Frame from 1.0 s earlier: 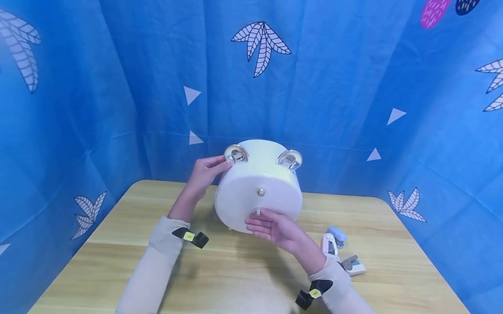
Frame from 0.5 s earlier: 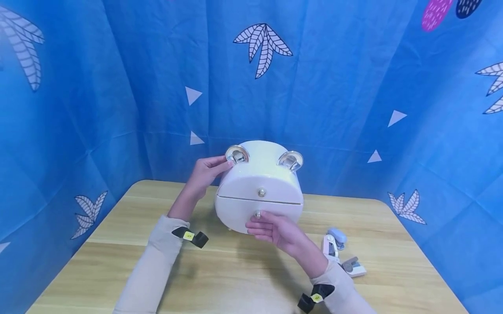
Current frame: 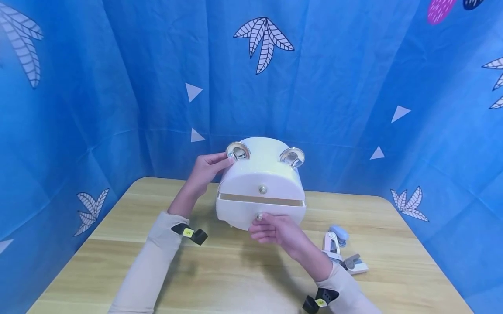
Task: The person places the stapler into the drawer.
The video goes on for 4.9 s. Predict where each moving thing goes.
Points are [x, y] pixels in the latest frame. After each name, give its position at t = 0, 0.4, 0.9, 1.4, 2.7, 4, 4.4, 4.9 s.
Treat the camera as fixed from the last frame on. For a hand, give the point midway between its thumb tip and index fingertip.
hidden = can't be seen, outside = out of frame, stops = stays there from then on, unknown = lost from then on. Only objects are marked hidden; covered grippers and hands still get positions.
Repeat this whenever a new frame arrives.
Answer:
white rectangular drawer with pearl knob: [260, 212] [260, 216] [260, 220] [261, 227] [260, 234] stops
right hand: [253, 221] [252, 226] [251, 235] [252, 246] [254, 263] [337, 219] [341, 230] [338, 232]

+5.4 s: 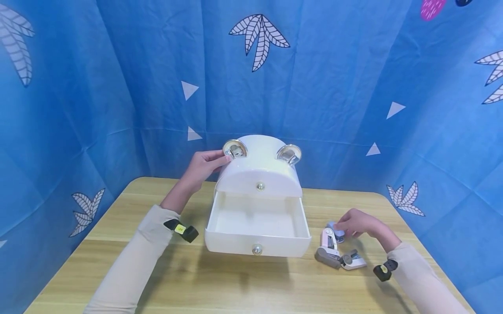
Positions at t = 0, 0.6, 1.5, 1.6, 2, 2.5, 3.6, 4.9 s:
light blue mini stapler: [336, 231] [336, 230] [339, 228] [339, 226] [338, 212] [327, 193] [263, 205] [237, 211]
right hand: [333, 230] [332, 230] [338, 225] [339, 223] [337, 211] [324, 193] [265, 208] [236, 214]

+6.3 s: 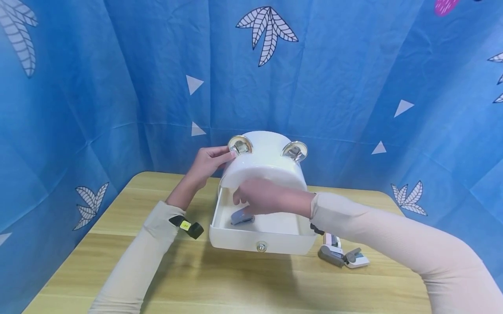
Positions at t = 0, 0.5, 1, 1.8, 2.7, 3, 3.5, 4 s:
right hand: [235, 214] [256, 210] [306, 191] [329, 213] [334, 236] [332, 238] [323, 235] [324, 237]

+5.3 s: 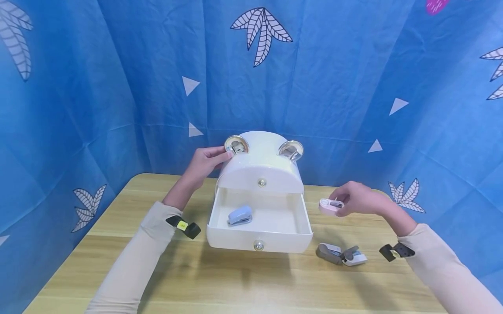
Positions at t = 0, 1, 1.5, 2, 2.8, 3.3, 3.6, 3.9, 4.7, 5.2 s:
pink and white mini stapler: [332, 207] [313, 192] [290, 202] [280, 209] [275, 212] [274, 215] [272, 215] stops
right hand: [331, 211] [312, 196] [291, 205] [283, 215] [278, 217] [276, 219] [274, 218] [275, 218] [270, 220] [267, 218]

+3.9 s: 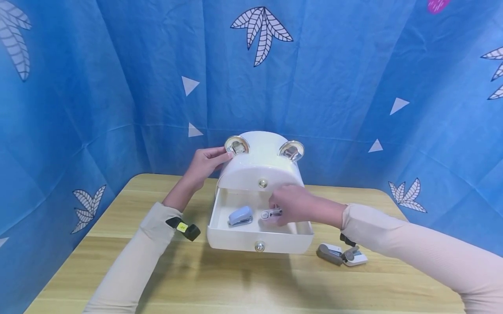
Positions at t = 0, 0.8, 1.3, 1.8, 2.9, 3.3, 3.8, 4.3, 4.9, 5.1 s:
white rectangular drawer with pearl knob: [260, 229] [260, 229] [260, 229] [260, 229] [260, 229] [261, 230] [260, 229] [261, 216] [260, 205] [261, 203]
right hand: [275, 219] [271, 221] [267, 219] [264, 218] [251, 264] [250, 254] [249, 252] [252, 235] [252, 216] [252, 212]

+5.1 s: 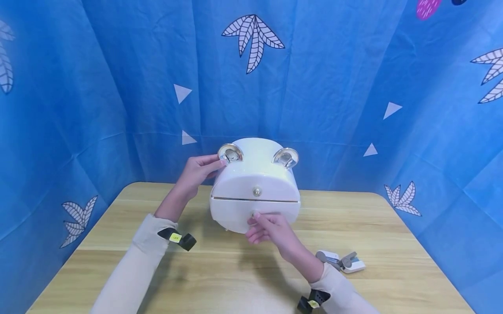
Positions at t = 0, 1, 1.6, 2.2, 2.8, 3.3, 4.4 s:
white curved drawer with pearl knob: [246, 229] [246, 229] [246, 229] [253, 226] [253, 226] [253, 227] [252, 240]
right hand: [247, 220] [251, 226] [247, 230] [246, 231] [246, 231] [246, 234] [246, 256]

